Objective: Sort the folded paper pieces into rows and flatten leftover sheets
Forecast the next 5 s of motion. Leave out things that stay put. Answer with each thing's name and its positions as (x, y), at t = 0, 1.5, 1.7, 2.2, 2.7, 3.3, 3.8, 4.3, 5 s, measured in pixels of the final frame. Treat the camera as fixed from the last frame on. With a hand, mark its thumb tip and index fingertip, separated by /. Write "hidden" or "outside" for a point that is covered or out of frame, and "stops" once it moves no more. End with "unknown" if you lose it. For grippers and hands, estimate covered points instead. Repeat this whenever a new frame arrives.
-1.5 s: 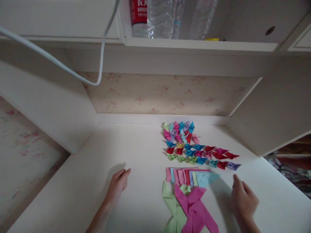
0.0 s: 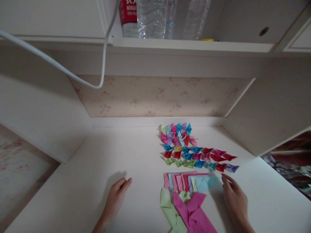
magenta paper pinwheel: (191, 212) (191, 212) (191, 212) (191, 212) (191, 212) (191, 212) (191, 212) (191, 212) (176, 219)
light green paper pinwheel: (173, 213) (173, 213) (173, 213) (173, 213) (173, 213) (173, 213) (173, 213) (173, 213) (160, 210)
left hand: (132, 179)/(122, 190) (133, 180)/(123, 191) (133, 180)/(124, 191) (133, 180)/(124, 190) (132, 180)/(124, 191) (133, 180)/(124, 190) (133, 180)/(125, 191) (138, 187)/(131, 198) (162, 230)/(158, 225)
right hand: (224, 178)/(222, 175) (222, 177)/(221, 175) (222, 177)/(220, 175) (220, 177)/(219, 176) (220, 177)/(218, 175) (220, 178)/(218, 176) (221, 178)/(219, 176) (228, 183)/(225, 181) (192, 230)/(184, 213)

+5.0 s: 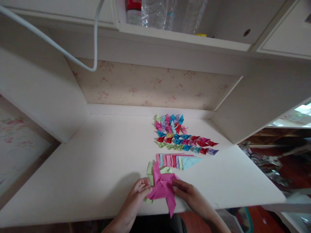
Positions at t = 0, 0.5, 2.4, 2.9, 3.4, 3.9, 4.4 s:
magenta paper pinwheel: (164, 185) (150, 191) hidden (113, 120) stops
light green paper pinwheel: (152, 177) (148, 180) hidden (93, 120) stops
left hand: (152, 187)/(149, 185) (149, 191)/(145, 181) unknown
right hand: (175, 188)/(170, 180) (155, 191)/(151, 187) (155, 175)/(153, 176) unknown

